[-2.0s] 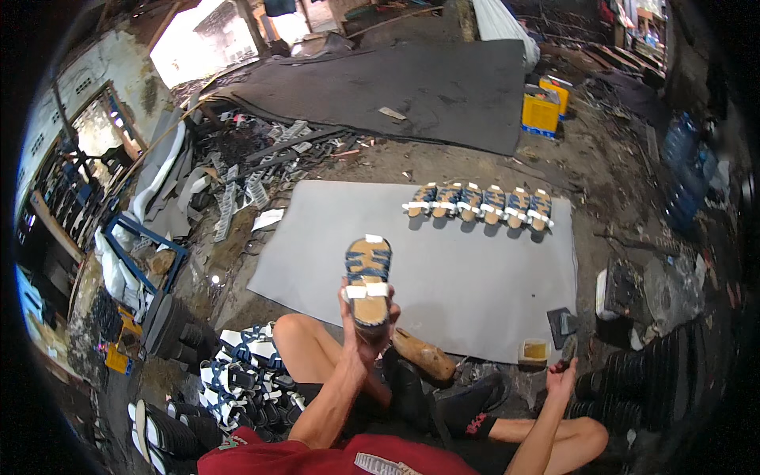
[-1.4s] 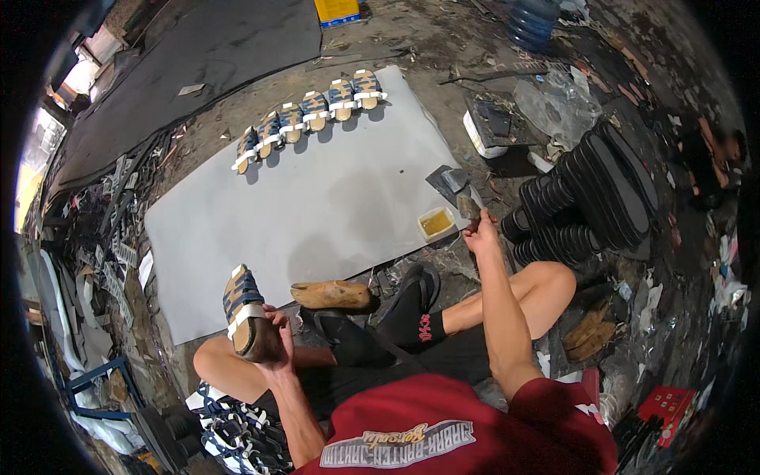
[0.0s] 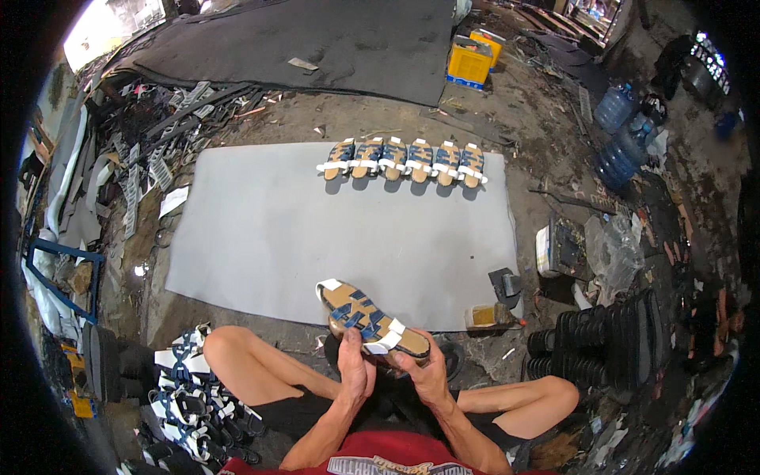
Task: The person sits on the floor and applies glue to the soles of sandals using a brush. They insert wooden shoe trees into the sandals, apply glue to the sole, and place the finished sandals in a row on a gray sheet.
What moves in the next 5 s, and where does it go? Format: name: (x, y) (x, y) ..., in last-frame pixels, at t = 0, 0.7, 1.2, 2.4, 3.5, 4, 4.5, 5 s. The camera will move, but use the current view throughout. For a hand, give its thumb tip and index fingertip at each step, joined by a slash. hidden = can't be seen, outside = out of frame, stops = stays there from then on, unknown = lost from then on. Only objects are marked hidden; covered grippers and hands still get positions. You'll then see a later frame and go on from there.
blue and white strapped sandal: (369, 322) (293, 245) (288, 172) (314, 158) stops
blue and white strapped sandal: hidden hidden hidden hidden (185, 398) (240, 334) (267, 364) (277, 360)
wooden shoe last: (398, 355) (384, 343) (381, 339) (444, 237) (384, 345) (303, 388) (311, 392) (311, 389)
left hand: (350, 329)/(364, 318) (278, 256)/(286, 247) (274, 172)/(277, 174) (234, 274)/(235, 284) (204, 394)/(206, 391) (326, 405)/(302, 390) (267, 364)/(293, 348) (283, 356)/(298, 350)
right hand: (395, 354)/(404, 331) (419, 353)/(422, 342) (413, 349)/(417, 338) (476, 283)/(446, 267) (399, 362)/(400, 333) (298, 390)/(298, 350) (311, 393)/(305, 353) (303, 370)/(297, 349)

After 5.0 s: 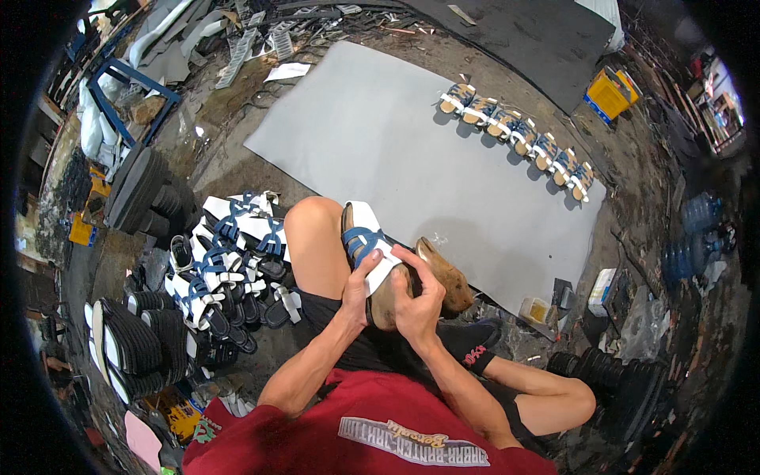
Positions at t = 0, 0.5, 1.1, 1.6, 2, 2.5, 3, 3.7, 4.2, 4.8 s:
blue and white strapped sandal: (368, 252) (456, 264) (436, 271) (419, 277) (419, 268) (413, 273) (418, 271) (516, 279) (518, 286) (508, 298)
wooden shoe last: (387, 297) (470, 313) (422, 317) (403, 323) (402, 315) (400, 319) (400, 314) (502, 307) (505, 309) hidden
orange-handled glue brush: (553, 318) (553, 318) (553, 318) (541, 324) (581, 310) (543, 308) (548, 304) (561, 311) (560, 320) (616, 296)
left hand: (375, 252)/(389, 253) (427, 295)/(411, 221) (417, 228)/(460, 249) (402, 234)/(450, 266) (405, 225)/(454, 256) (396, 235)/(436, 256) (408, 237)/(448, 257) (513, 252)/(528, 275) (515, 257)/(529, 280) (505, 245)/(524, 278)
right hand: (397, 273)/(400, 250) (494, 320)/(454, 306) (543, 329)/(533, 329) (547, 317)/(538, 318) (569, 307)/(563, 311) (531, 309)/(538, 305) (539, 305)/(543, 304) (556, 305)/(548, 316) (553, 314)/(546, 328) (607, 293)/(591, 288)

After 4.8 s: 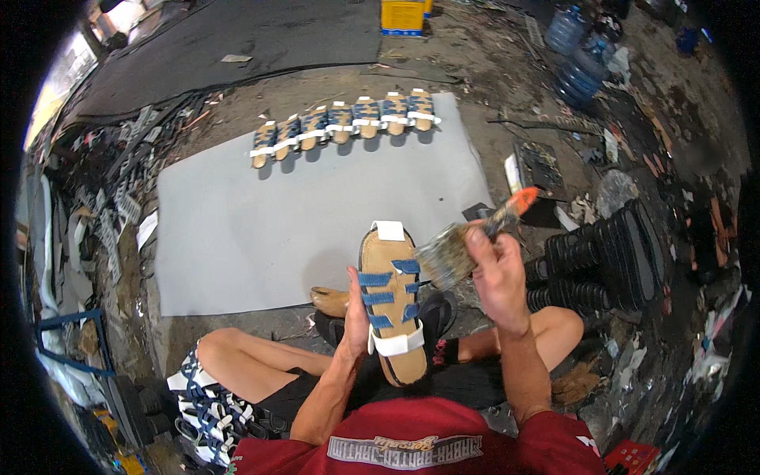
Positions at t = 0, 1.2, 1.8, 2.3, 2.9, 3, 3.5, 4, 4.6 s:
blue and white strapped sandal: (392, 303) (355, 327) (350, 335) (338, 334) (340, 338) (346, 337) (355, 341) (355, 350) (337, 332)
orange-handled glue brush: (475, 237) (450, 284) (416, 246) (420, 257) (425, 247) (409, 251) (375, 242) (331, 285) (358, 292)
left hand: (345, 268)/(398, 268) (305, 335)/(354, 295) (294, 338)/(332, 300) (283, 321)/(330, 294) (295, 306)/(337, 291) (305, 305)/(347, 294) (314, 305)/(353, 298) (320, 301)/(351, 290) (288, 302)/(320, 290)
right hand: (473, 230)/(457, 235) (396, 289)/(404, 277) (373, 258)/(382, 251) (386, 286)/(394, 275) (400, 279)/(398, 266) (376, 287)/(375, 271) (353, 268)/(353, 257) (321, 310)/(316, 294) (337, 313)/(330, 297)

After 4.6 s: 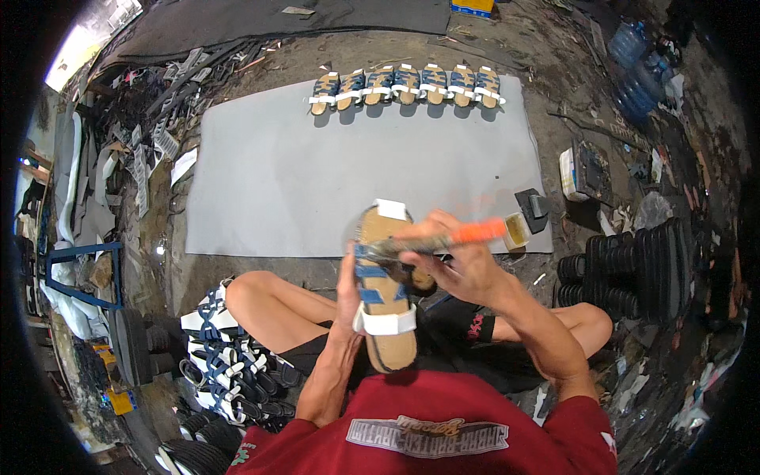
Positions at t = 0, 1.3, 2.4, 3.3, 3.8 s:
blue and white strapped sandal: (386, 286) (355, 282) (355, 266) (380, 256) (405, 253)
orange-handled glue brush: (433, 241) (457, 227) (548, 199) (546, 234) (497, 252)
left hand: (341, 247)/(376, 240) (315, 245)/(362, 239) (319, 262)/(368, 256) (338, 254)/(385, 247) (363, 246)/(408, 240)
right hand: (406, 260)/(402, 243) (423, 252)/(422, 242) (534, 200)/(540, 209) (540, 226)/(540, 242) (464, 273)/(459, 257)

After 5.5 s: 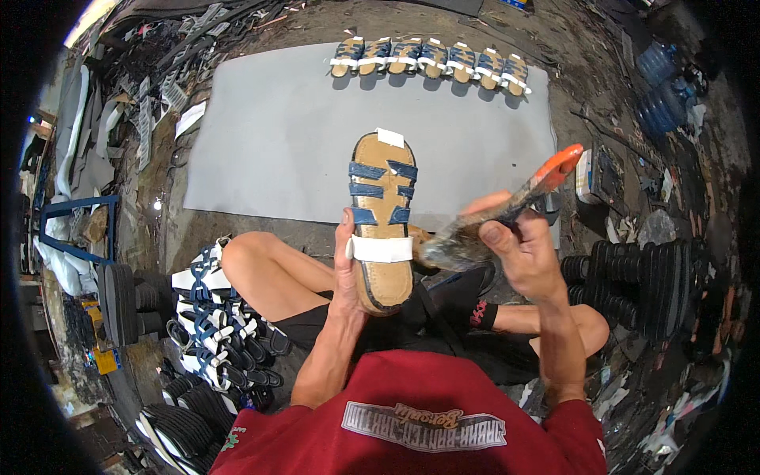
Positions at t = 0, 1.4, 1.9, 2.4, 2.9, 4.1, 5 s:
blue and white strapped sandal: (382, 221) (384, 217) (407, 240) (412, 251) (373, 211) (382, 194) (392, 192)
wooden shoe last: hidden hidden (388, 296) hidden hidden (393, 253) (403, 265)
orange-handled glue brush: (503, 211) (489, 193) (436, 190) (464, 153) (435, 218) (544, 208) (529, 245)
left hand: (337, 212)/(385, 204) (355, 205)/(386, 200) (380, 218)/(403, 213) (390, 237)/(405, 221) (338, 207)/(376, 203) (367, 192)/(353, 174) (385, 201)/(359, 169)
right hand: (481, 229)/(466, 223) (442, 218)/(437, 200) (413, 205)/(408, 192) (421, 178)/(418, 162) (405, 243)/(401, 229) (551, 201)/(543, 199) (483, 240)/(495, 230)

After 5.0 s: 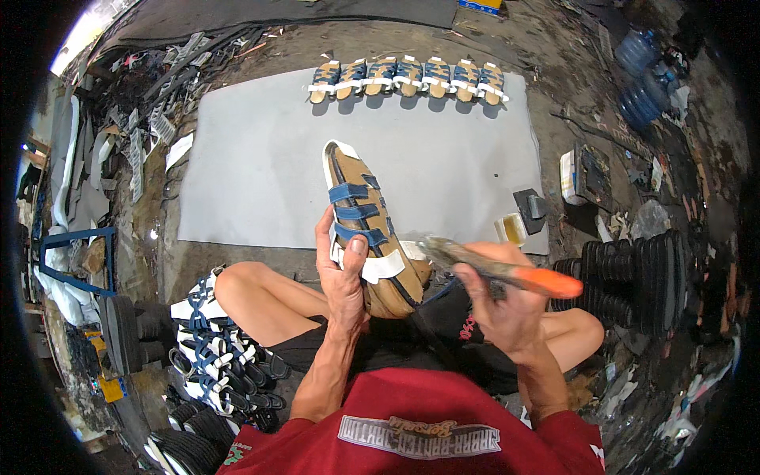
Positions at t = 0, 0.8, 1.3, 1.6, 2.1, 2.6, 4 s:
blue and white strapped sandal: (367, 226) (349, 226) (316, 243) (326, 241) (361, 230) (342, 245) (366, 206)
wooden shoe last: (382, 294) (365, 289) (343, 302) (349, 297) (394, 279) (352, 294) (470, 212)
orange-handled glue brush: (499, 270) (530, 255) (536, 237) (532, 240) stops
left hand: (359, 236)/(335, 205) (319, 230)/(325, 213) (294, 247)/(317, 232) (300, 245)/(325, 231) (348, 244)/(330, 228) (286, 255)/(280, 240) (329, 199)/(353, 180)
right hand: (453, 269)/(464, 258) (507, 257)/(513, 249) (543, 232)/(540, 236) (540, 237)/(548, 243) (393, 278)/(412, 245) (375, 303)/(376, 277) (452, 240)/(443, 237)

